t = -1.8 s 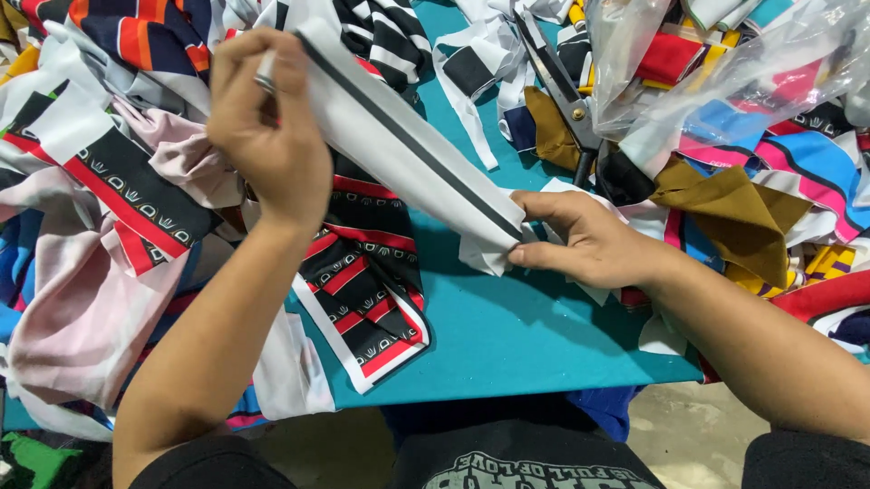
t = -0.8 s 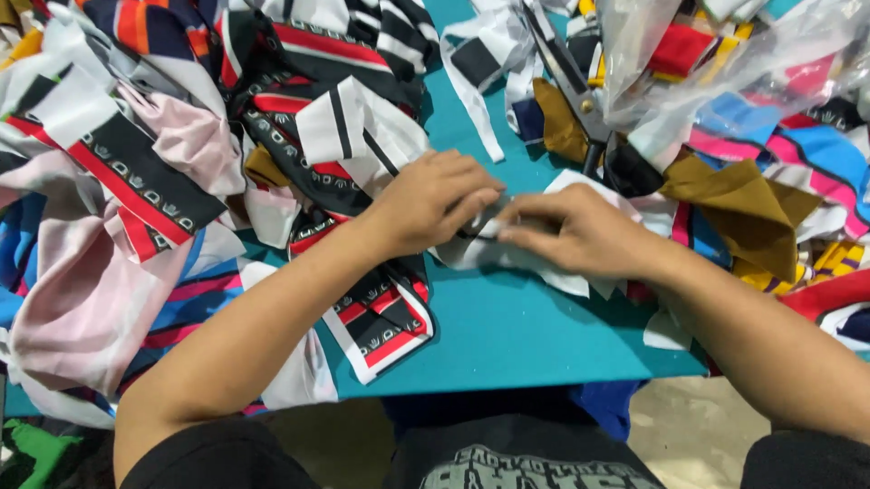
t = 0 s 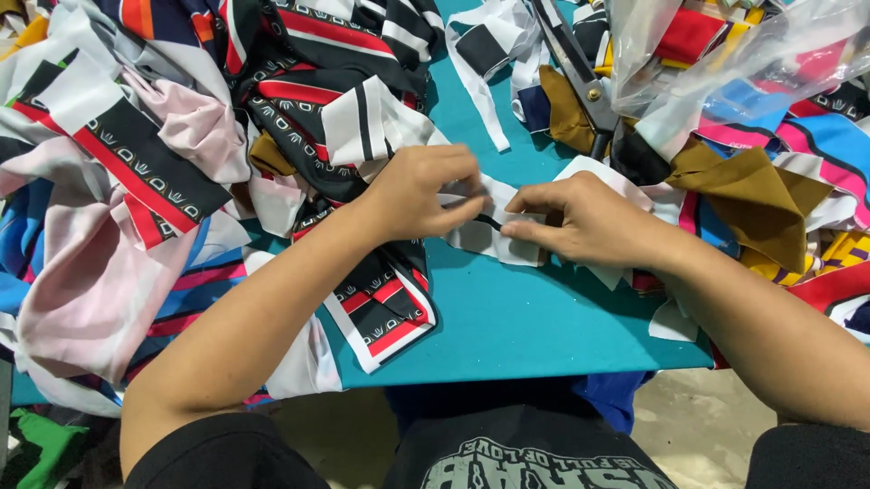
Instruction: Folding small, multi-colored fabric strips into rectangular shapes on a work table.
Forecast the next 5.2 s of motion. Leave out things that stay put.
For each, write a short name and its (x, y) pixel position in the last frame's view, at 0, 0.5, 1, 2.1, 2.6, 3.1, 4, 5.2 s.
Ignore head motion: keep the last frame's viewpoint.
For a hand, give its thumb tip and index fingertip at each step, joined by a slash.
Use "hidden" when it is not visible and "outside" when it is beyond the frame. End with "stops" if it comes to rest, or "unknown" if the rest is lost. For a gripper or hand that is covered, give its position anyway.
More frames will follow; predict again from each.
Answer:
white fabric strip with black stripe: (469, 211) (469, 176) (476, 190) (477, 208) (477, 207) (478, 212) (478, 211) (430, 151)
left hand: (486, 191)/(468, 195) (479, 163)/(478, 153) (476, 165)/(495, 153) (513, 184)/(511, 187) (504, 179)/(510, 178) (499, 170)/(526, 170) (500, 165)/(518, 161) (493, 213)/(502, 203)
right hand: (506, 225)/(504, 227) (518, 189)/(512, 180) (522, 184)/(508, 172) (515, 180)/(511, 172) (512, 191)/(509, 180) (510, 186)/(512, 163) (507, 188)/(508, 166) (564, 229)/(582, 158)

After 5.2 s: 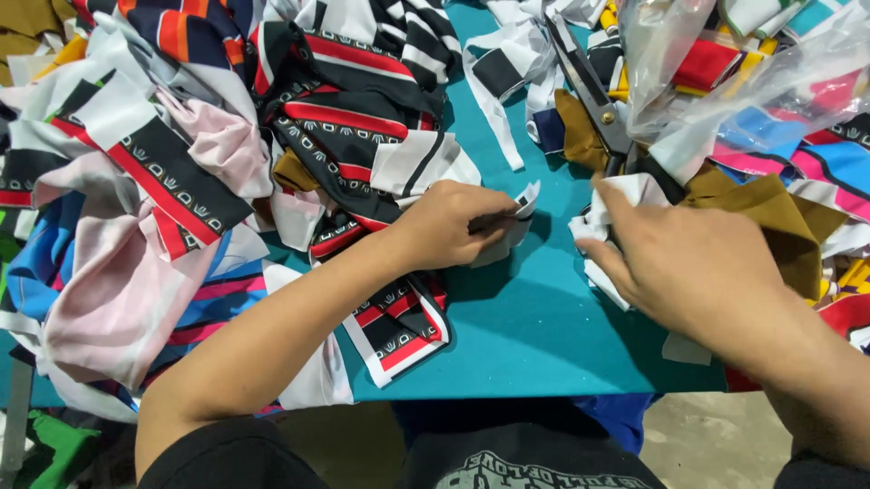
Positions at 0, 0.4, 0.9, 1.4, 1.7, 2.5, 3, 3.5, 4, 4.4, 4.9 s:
white fabric strip with black stripe: (449, 170) (442, 172) (443, 173) (443, 172) (446, 171) (512, 235) (452, 175) (525, 228) (600, 177) (589, 175) (537, 196)
left hand: (509, 232)/(518, 222) (515, 239)/(525, 225) (499, 239)/(524, 216) (514, 232)/(522, 229) (515, 235)/(525, 226) (519, 221)/(525, 219) (516, 233)/(530, 227) (507, 223)/(521, 198) (446, 174)/(464, 152) (398, 172)/(400, 134) (356, 153)/(357, 134)
right hand: (580, 250)/(599, 180) (551, 221)/(555, 204) (528, 255)/(506, 194) (543, 230)/(538, 232) (540, 236)/(535, 228) (555, 227)/(540, 216) (535, 246)/(521, 206) (602, 232)/(590, 223) (718, 186)/(717, 172) (768, 181)/(776, 182) (697, 216)/(693, 196)

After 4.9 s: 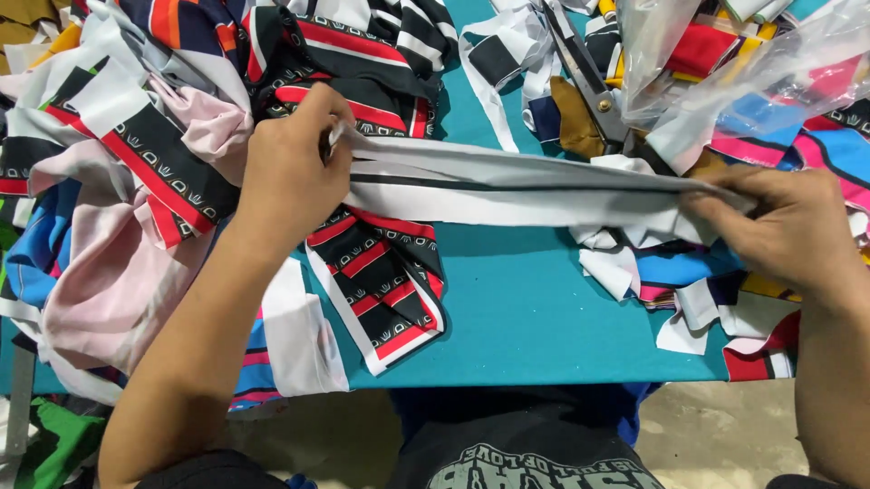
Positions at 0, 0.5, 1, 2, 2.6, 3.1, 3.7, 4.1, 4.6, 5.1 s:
white fabric strip with black stripe: (530, 187) (568, 201) (568, 196) (537, 153) (541, 159) (500, 165) (454, 194) (549, 202) (577, 203) (581, 202)
left hand: (348, 144)/(348, 125) (336, 207)/(379, 216) (333, 182)/(351, 202) (320, 87)/(326, 81) (330, 105)/(328, 92) (279, 108)/(282, 101) (391, 124)/(400, 102) (564, 169)/(562, 149) (574, 193)/(591, 161) (590, 200)/(599, 155)
right hand: (692, 208)/(689, 188) (743, 186)/(751, 178) (757, 177)/(758, 166) (736, 200)/(743, 201) (738, 193)/(738, 183) (704, 202)/(698, 197) (589, 187)/(578, 184) (587, 189)/(578, 191) (583, 183)/(584, 189) (591, 175)/(585, 189)

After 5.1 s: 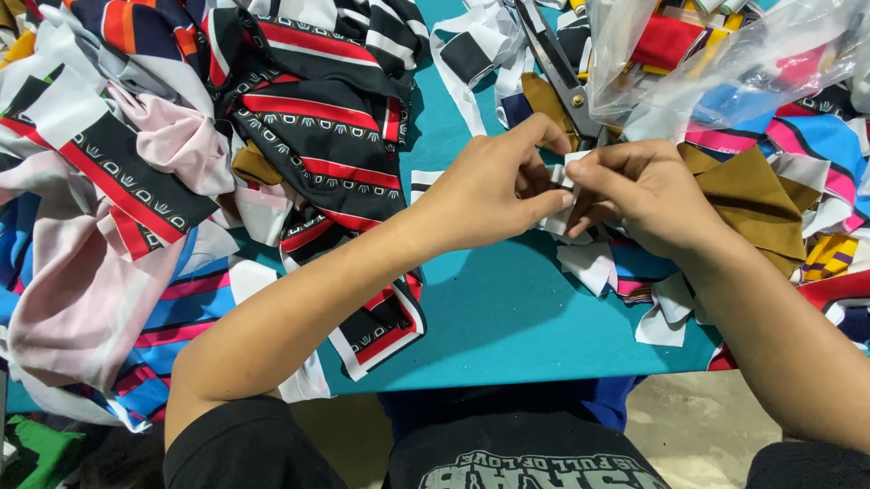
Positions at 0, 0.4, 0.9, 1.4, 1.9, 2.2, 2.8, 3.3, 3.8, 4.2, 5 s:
white fabric strip with black stripe: (555, 201) (558, 191) (557, 191) (562, 213) (553, 214) (552, 217) (545, 221) (538, 214) (520, 173) (477, 169) (477, 192)
left hand: (562, 200)/(569, 154) (582, 208)/(566, 153) (573, 195)/(573, 140) (566, 230)/(576, 192) (571, 198)/(565, 193) (581, 180)/(570, 177) (572, 186)/(551, 180) (569, 174)/(546, 169) (507, 99)/(493, 90) (387, 114)/(376, 112) (383, 178)/(386, 163)
right hand: (564, 174)/(560, 187) (570, 189)/(563, 184) (569, 190)/(576, 178) (556, 235)/(549, 184) (554, 217)/(572, 181) (559, 215)/(568, 162) (558, 212)/(592, 183) (556, 216)/(566, 178) (546, 254)/(545, 257) (567, 223)/(558, 235) (557, 226)/(548, 216)

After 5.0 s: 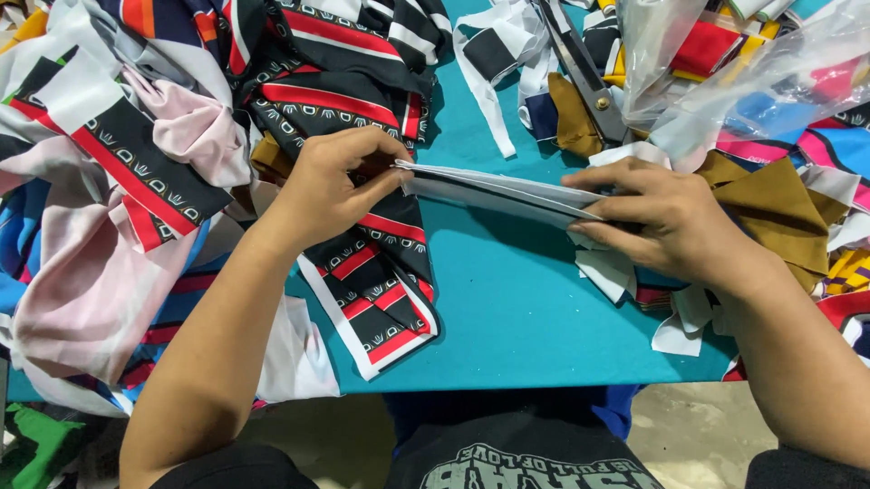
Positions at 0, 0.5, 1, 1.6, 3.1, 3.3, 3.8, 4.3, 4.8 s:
white fabric strip with black stripe: (503, 194) (518, 181) (532, 199) (539, 197) (503, 219) (500, 219) (497, 221) (509, 216) (526, 204)
left hand: (407, 176)/(411, 161) (412, 172)/(410, 150) (456, 231)/(446, 213) (481, 249)/(482, 239) (467, 244)/(465, 246) (469, 244)/(464, 246) (465, 242)/(465, 246) (485, 235)/(478, 230) (519, 213)/(527, 188)
right hand: (583, 232)/(574, 221) (604, 201)/(611, 136) (605, 179)/(610, 161) (592, 177)/(605, 147) (540, 188)/(549, 166) (535, 201)/(546, 189) (531, 214)/(542, 209) (541, 196)/(541, 187) (550, 174)/(541, 161)

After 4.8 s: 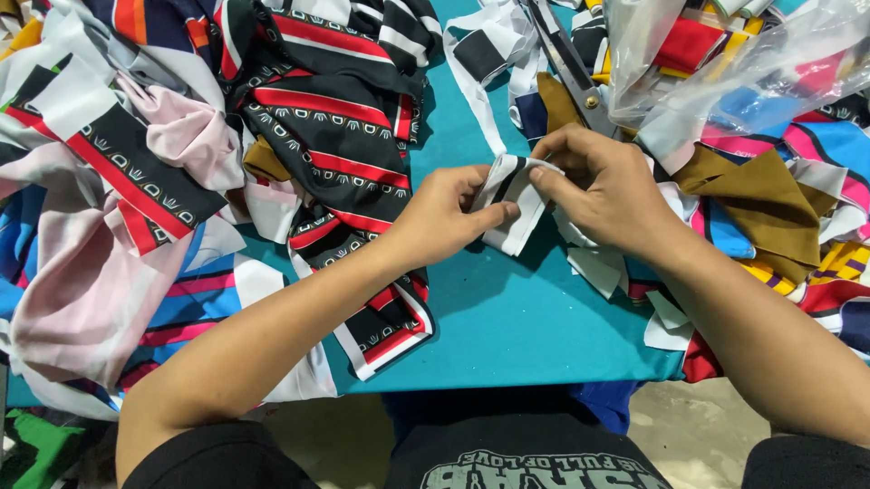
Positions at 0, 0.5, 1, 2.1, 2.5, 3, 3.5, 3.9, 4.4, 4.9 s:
white fabric strip with black stripe: (515, 201) (506, 188) (511, 195) (509, 186) (514, 183) (514, 182) (514, 194) stops
left hand: (509, 210)/(516, 186) (498, 196)/(518, 170) (497, 208)/(513, 173) (499, 177)/(504, 165) (498, 184)/(512, 165) (497, 185)/(506, 156) (496, 180)/(510, 178) (486, 179)/(507, 178) (479, 172)/(503, 173) (494, 187)/(509, 172)
right hand: (538, 171)/(529, 158) (522, 180)/(521, 170) (524, 169)/(523, 159) (515, 175)/(508, 164) (518, 165)/(512, 163) (525, 175)/(508, 160) (530, 186)/(502, 157) (533, 173)/(504, 161) (546, 176)/(510, 177) (532, 183)/(512, 161)

